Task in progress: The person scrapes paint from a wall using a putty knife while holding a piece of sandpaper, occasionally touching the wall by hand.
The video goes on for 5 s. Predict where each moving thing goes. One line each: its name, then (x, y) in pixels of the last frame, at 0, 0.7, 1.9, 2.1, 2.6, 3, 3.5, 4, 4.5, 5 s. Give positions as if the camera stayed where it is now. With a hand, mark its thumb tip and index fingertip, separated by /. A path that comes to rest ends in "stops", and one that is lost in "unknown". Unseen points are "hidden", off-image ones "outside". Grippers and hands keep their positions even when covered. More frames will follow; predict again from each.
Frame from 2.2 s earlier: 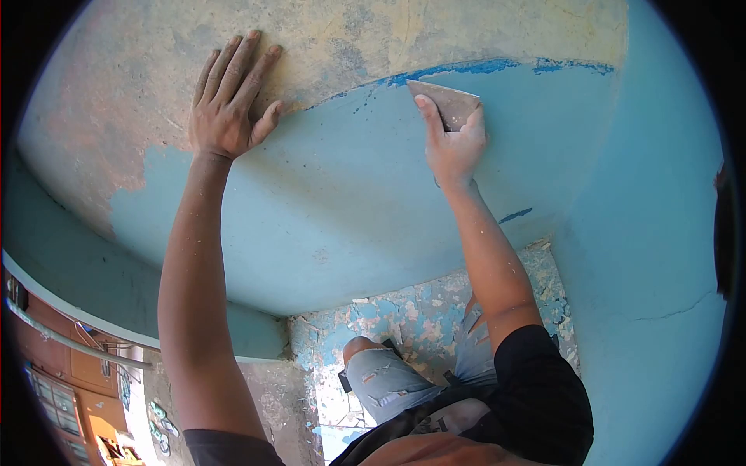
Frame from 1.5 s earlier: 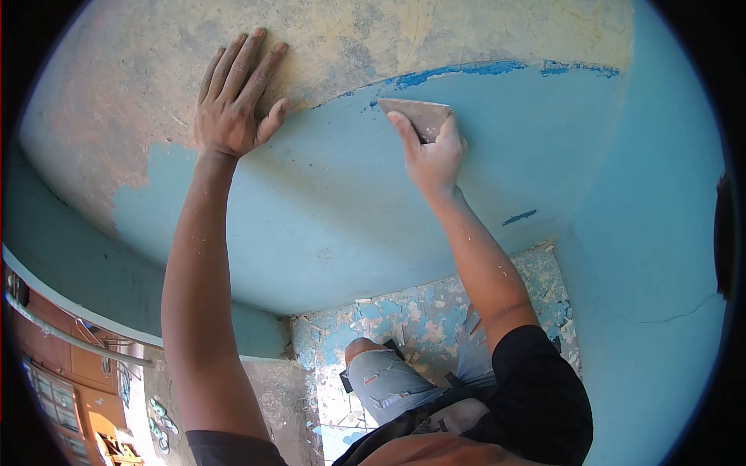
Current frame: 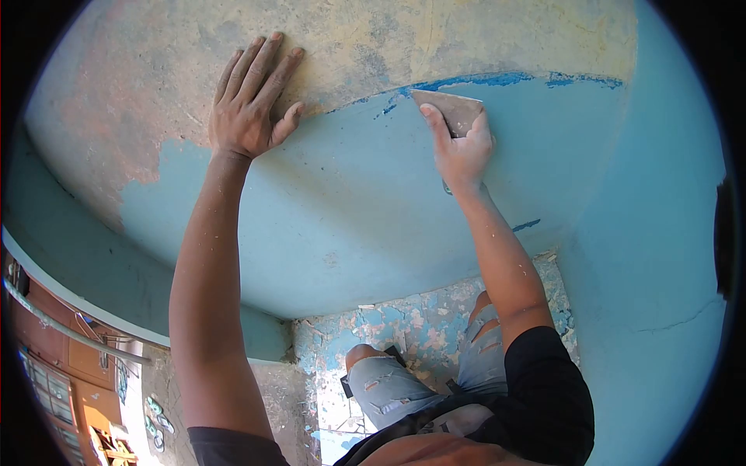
putty knife with green and black handle: (456, 115) (433, 127) (422, 122) (431, 119) (425, 125) (456, 110) (447, 118) (435, 127) (445, 114) (441, 108)
right hand: (422, 109)/(448, 111) (409, 118)/(437, 116) (404, 112)/(430, 107) (405, 112)/(431, 107) (401, 118)/(426, 113) (415, 108)/(438, 111) (404, 119)/(433, 116) (397, 129)/(425, 127) (407, 112)/(436, 109) (404, 110)/(434, 105)

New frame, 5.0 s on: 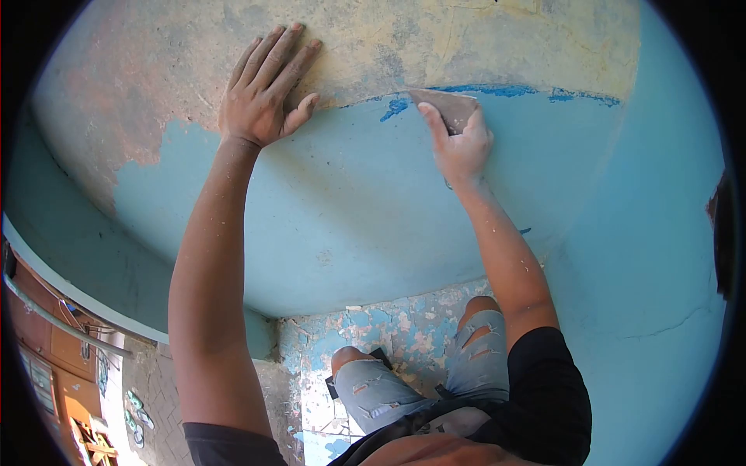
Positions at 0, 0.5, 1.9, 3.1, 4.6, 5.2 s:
putty knife with green and black handle: (451, 113) (446, 111) (419, 139) (446, 109) (409, 136) (421, 308)
left hand: (317, 86)/(319, 42) (317, 87)/(317, 43) (317, 88)/(318, 43) (316, 88)/(319, 42) (315, 87)/(317, 41) (376, 134)/(345, 86)
right hand: (417, 112)/(444, 110) (410, 112)/(436, 110) (399, 131)/(424, 126) (421, 97)/(448, 98) (391, 143)/(416, 135) (412, 313)/(424, 299)

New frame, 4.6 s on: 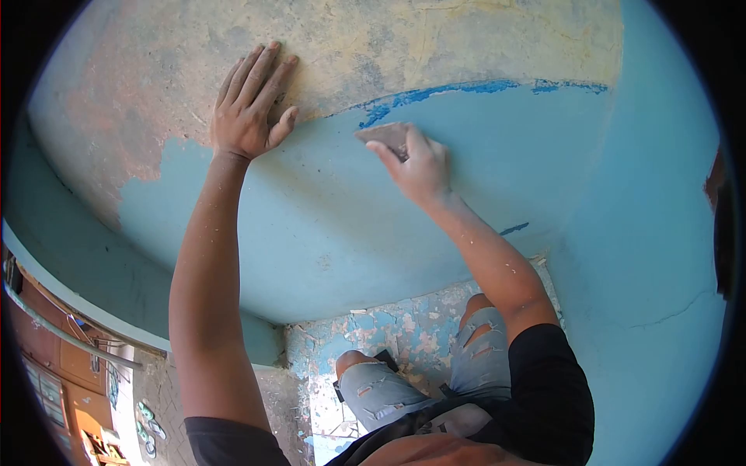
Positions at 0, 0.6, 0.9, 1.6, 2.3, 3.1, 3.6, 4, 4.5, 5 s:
putty knife with green and black handle: (394, 140) (424, 308) (423, 301) (427, 303) (425, 298) (570, 120) (559, 110) (554, 115) stops
left hand: (298, 100)/(297, 56) (362, 140)/(329, 96) (447, 163)/(443, 121) (440, 235)/(456, 210) (289, 101)/(295, 54) (284, 101)/(282, 53) stops
right hand: (376, 148)/(401, 138) (415, 313)/(426, 299) (415, 304)/(428, 292) (420, 306)/(433, 295) (416, 298)/(421, 295) (558, 102)/(565, 116) (537, 94)/(556, 107) (541, 97)/(555, 110) stops

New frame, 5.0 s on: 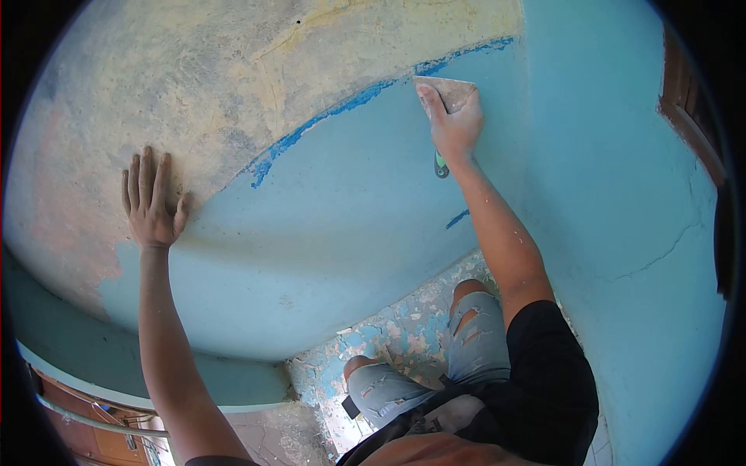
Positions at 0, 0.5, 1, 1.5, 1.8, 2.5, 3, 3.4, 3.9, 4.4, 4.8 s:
putty knife with green and black handle: (450, 97) (422, 260) (348, 178) (292, 177) (291, 176) (294, 168) (291, 172) (282, 183) (262, 203) (274, 187) (285, 169)
left hand: (182, 189)/(165, 150) (180, 187)/(162, 150) (180, 191)/(160, 156) (172, 196)/(150, 164) (176, 198)/(148, 165) unknown
right hand: (423, 87)/(449, 89) (407, 254)/(416, 252) (318, 183)/(350, 169) (257, 189)/(284, 178) (257, 182)/(293, 163) (256, 177)/(288, 164) (256, 180)/(284, 170) (258, 181)/(286, 171) (245, 201)/(271, 189) (247, 185)/(277, 175) (251, 177)/(280, 170)

